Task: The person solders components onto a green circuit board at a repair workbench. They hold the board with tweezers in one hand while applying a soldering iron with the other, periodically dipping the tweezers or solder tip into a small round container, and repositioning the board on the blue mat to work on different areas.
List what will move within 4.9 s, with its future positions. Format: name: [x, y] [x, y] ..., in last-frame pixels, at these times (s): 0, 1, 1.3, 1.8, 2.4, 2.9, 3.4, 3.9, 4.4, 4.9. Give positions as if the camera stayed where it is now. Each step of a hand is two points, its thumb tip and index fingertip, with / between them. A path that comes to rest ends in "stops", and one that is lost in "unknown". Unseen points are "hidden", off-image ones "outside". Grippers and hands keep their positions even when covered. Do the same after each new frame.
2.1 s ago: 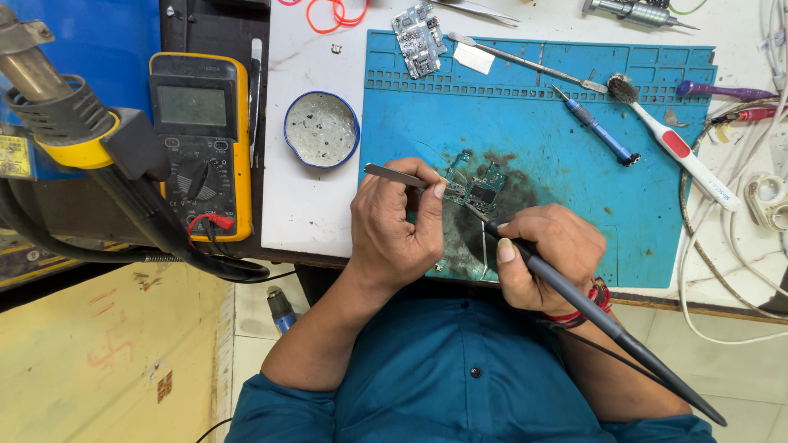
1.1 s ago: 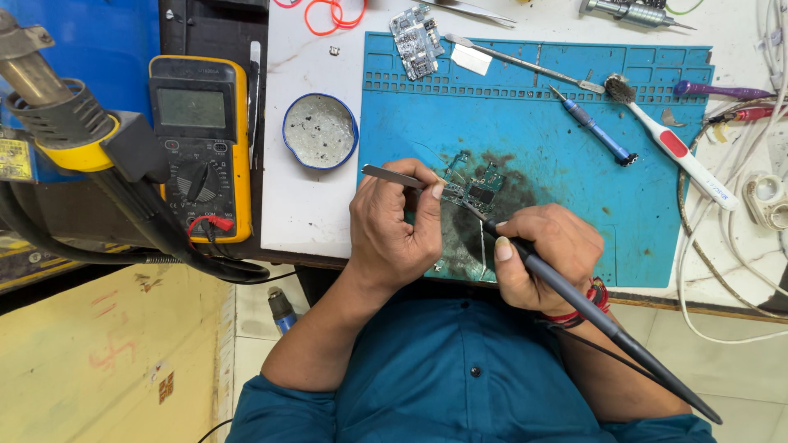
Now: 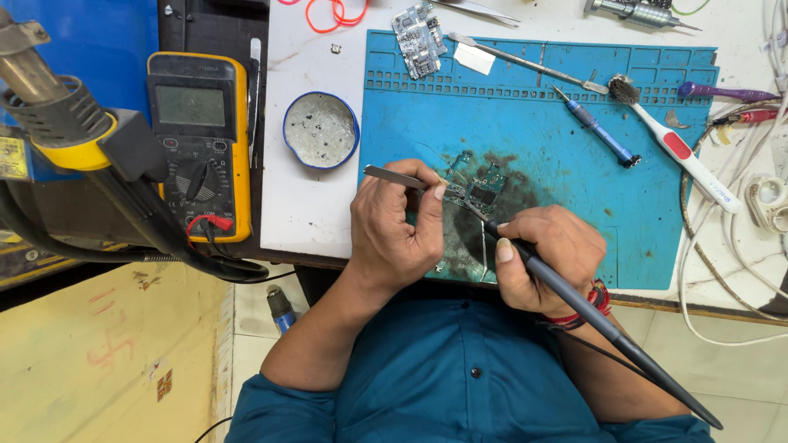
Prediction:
grey corded soldering iron: [537, 266] [537, 265] [537, 265] [536, 265] [543, 266] [516, 222] [548, 241] [539, 265] stops
right hand: [501, 235]/[511, 226] [502, 237]/[511, 225] [502, 236]/[511, 225] [502, 237]/[511, 226] [509, 233]/[518, 219] [492, 194]/[503, 166] [515, 205]/[537, 188] [498, 237]/[507, 233] [496, 235]/[504, 228] [493, 236]/[501, 230]

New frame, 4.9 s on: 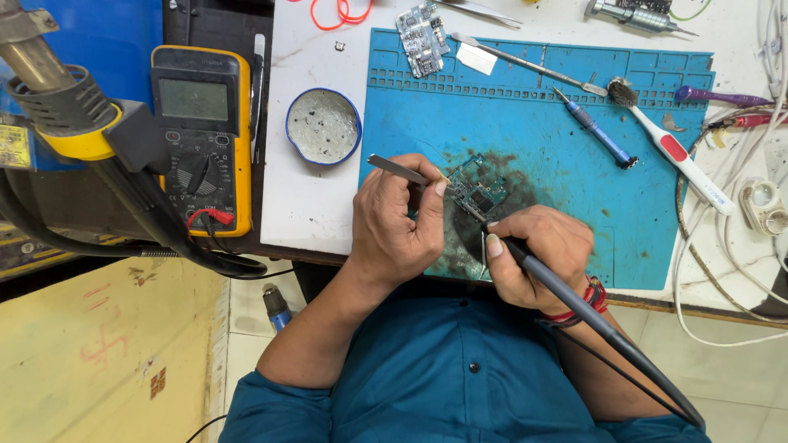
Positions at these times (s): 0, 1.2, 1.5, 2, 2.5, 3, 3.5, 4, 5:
grey corded soldering iron: [532, 263] [530, 265] [530, 265] [538, 264] [534, 262] [535, 261] [533, 262] [547, 248] [535, 259]
right hand: [491, 235]/[500, 229] [490, 234]/[501, 229] [492, 234]/[501, 228] [499, 231]/[508, 227] [496, 231]/[504, 227] [497, 231]/[504, 227] [496, 231]/[504, 227] [510, 210]/[533, 198] [496, 229]/[506, 228]

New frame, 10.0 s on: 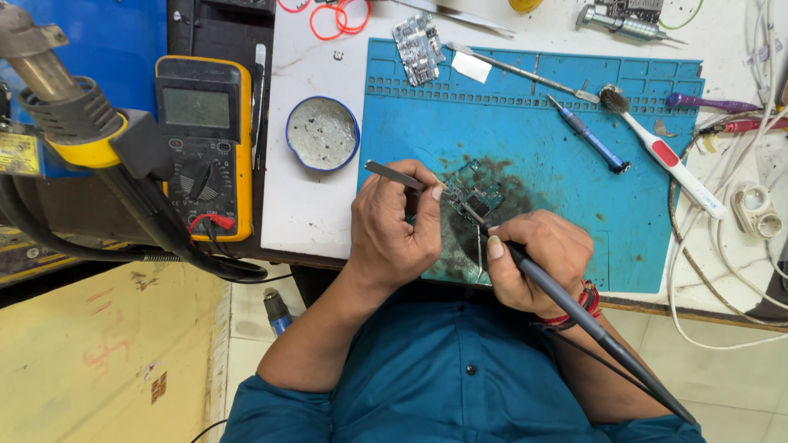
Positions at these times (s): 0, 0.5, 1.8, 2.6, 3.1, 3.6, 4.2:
grey corded soldering iron: [528, 266] [550, 260] [534, 266] stops
right hand: [494, 233]/[502, 232] [513, 232]/[521, 222] [499, 233]/[510, 234] stops

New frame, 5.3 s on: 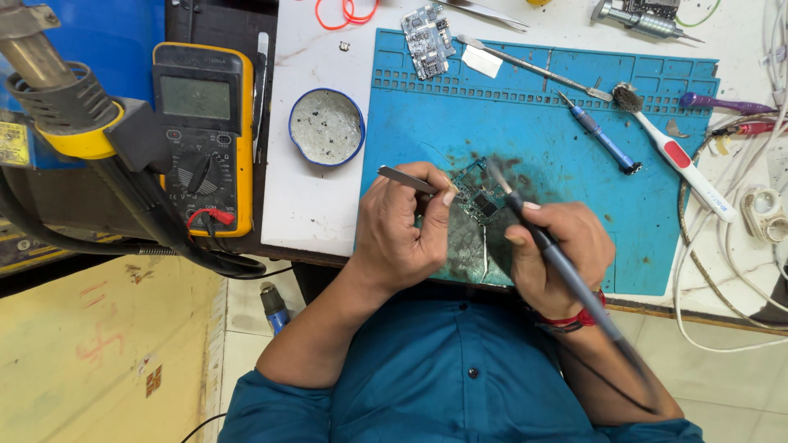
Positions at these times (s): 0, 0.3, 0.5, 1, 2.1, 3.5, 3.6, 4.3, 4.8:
left hand: [449, 189]/[443, 184] [449, 188]/[444, 184] [450, 190]/[444, 185] [452, 189]/[446, 184] [449, 186]/[441, 183] [440, 187]/[428, 175] [442, 188]/[432, 179] [448, 191]/[437, 187] [449, 193]/[439, 189]
right hand: [509, 229]/[533, 214] [515, 226]/[529, 222] [511, 226]/[525, 224] [511, 224]/[524, 224] [512, 224]/[521, 227] [508, 218]/[518, 203] [514, 219]/[518, 212] [512, 219]/[518, 221] [510, 218]/[515, 220]

